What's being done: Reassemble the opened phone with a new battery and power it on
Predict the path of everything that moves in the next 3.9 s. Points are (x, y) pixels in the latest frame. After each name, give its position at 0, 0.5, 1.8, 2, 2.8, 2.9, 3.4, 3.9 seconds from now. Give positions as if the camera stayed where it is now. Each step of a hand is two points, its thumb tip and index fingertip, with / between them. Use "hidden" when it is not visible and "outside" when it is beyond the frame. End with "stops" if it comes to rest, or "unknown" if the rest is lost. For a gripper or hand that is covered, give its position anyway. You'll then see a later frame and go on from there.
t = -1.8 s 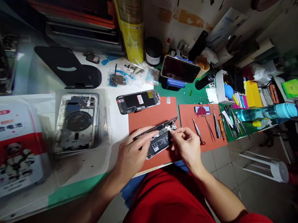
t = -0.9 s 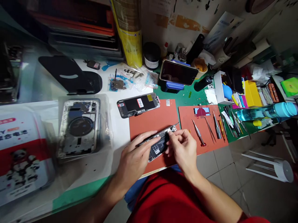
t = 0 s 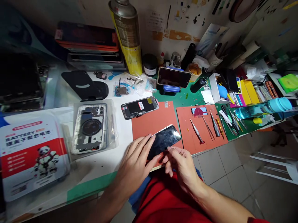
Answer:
black-screen iPhone: (163, 141) (162, 140) (127, 150) (126, 148) (111, 182) (105, 194) outside outside
left hand: (158, 154)/(157, 136) (158, 151)/(160, 135) (103, 137)/(125, 122) (96, 141)/(118, 122) (69, 196)/(93, 154) (50, 217)/(86, 161) unknown
right hand: (168, 146)/(165, 159) (169, 147)/(165, 154) (129, 152)/(130, 150) (130, 161)/(131, 143) (129, 196)/(122, 182) (125, 206)/(116, 194) outside outside/(34, 213)

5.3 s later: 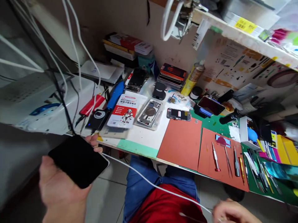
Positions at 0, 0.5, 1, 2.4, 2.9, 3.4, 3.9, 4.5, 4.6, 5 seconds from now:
black-screen iPhone: (79, 161) (102, 161) (121, 162) (176, 132) stops
white charging cable: (156, 186) (236, 183) (194, 154) (190, 150) (188, 150) stops
right hand: (220, 221)/(217, 219) (263, 184)/(246, 190) (197, 163)/(186, 164) (192, 149)/(185, 159) (190, 150)/(183, 160) (189, 149)/(182, 158) (189, 149)/(181, 158) (189, 150)/(182, 158) (189, 150)/(182, 159) (189, 152)/(182, 163)

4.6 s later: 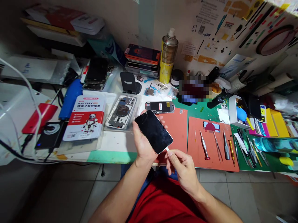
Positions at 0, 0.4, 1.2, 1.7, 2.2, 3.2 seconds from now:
black-screen iPhone: (154, 132) (155, 132) (148, 127) (149, 127) (145, 124) (145, 125)
white charging cable: (168, 151) (169, 151) (162, 144) (161, 142) (160, 142) (162, 146)
left hand: (134, 119)/(149, 111) (136, 118)/(152, 111) (133, 116)/(142, 113) (132, 115)/(143, 110) (121, 113)/(134, 99) (121, 112)/(140, 98)
right hand: (169, 151)/(164, 161) (170, 153)/(165, 164) (165, 145)/(162, 161) (163, 142)/(161, 159) (162, 143)/(157, 156) (162, 148)/(156, 157)

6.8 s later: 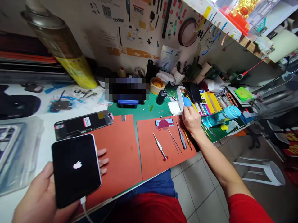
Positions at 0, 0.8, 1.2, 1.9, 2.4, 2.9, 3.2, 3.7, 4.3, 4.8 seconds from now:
black-screen iPhone: (76, 170) (76, 174) (75, 175) (75, 173) (79, 129) (77, 137) stops
silver screwdriver with red cap: (160, 146) (160, 146) (160, 146) (158, 145) (146, 129) (148, 136) stops
left hand: (66, 162)/(91, 149) (50, 166)/(93, 151) (54, 168)/(95, 155) (49, 166)/(92, 152) (53, 112)/(97, 115) (46, 125)/(94, 125) (50, 127)/(91, 123) (56, 128)/(103, 129) (55, 126)/(101, 134) (56, 126)/(99, 137)
right hand: (185, 110)/(182, 110) outside (113, 166)/(102, 176) (160, 149)/(160, 151) (133, 139)/(135, 138) (90, 150)/(89, 134) (92, 146)/(85, 137) (92, 145)/(88, 137) (94, 143)/(87, 138) (95, 143)/(86, 139)

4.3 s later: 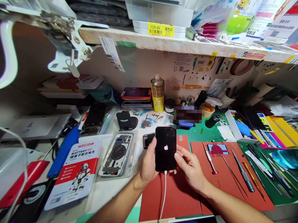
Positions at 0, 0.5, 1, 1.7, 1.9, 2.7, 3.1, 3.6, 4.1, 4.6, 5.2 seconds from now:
left hand: (158, 138)/(177, 148) (158, 138)/(177, 150) (158, 138)/(177, 146) (157, 138)/(177, 144) (157, 138)/(177, 146) (157, 138)/(178, 146) (158, 138)/(177, 144) (157, 138)/(176, 141) (152, 134)/(169, 135) (154, 134)/(169, 137) (155, 135)/(172, 140)
right hand: (175, 154)/(167, 149) (176, 154)/(167, 149) (176, 154)/(167, 149) (176, 154)/(167, 149) (176, 154)/(167, 149) (177, 153)/(167, 149) (176, 154)/(167, 148) (176, 154)/(168, 147) (165, 170)/(170, 140) stops

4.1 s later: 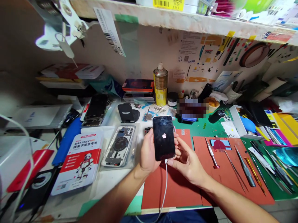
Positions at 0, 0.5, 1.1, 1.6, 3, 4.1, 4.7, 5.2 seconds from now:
right hand: (167, 162)/(172, 133) (168, 161)/(171, 135) (168, 162)/(171, 135) (167, 162)/(171, 136) (167, 162)/(171, 136) (166, 164)/(170, 136) (159, 164)/(172, 134) (176, 154)/(178, 137)

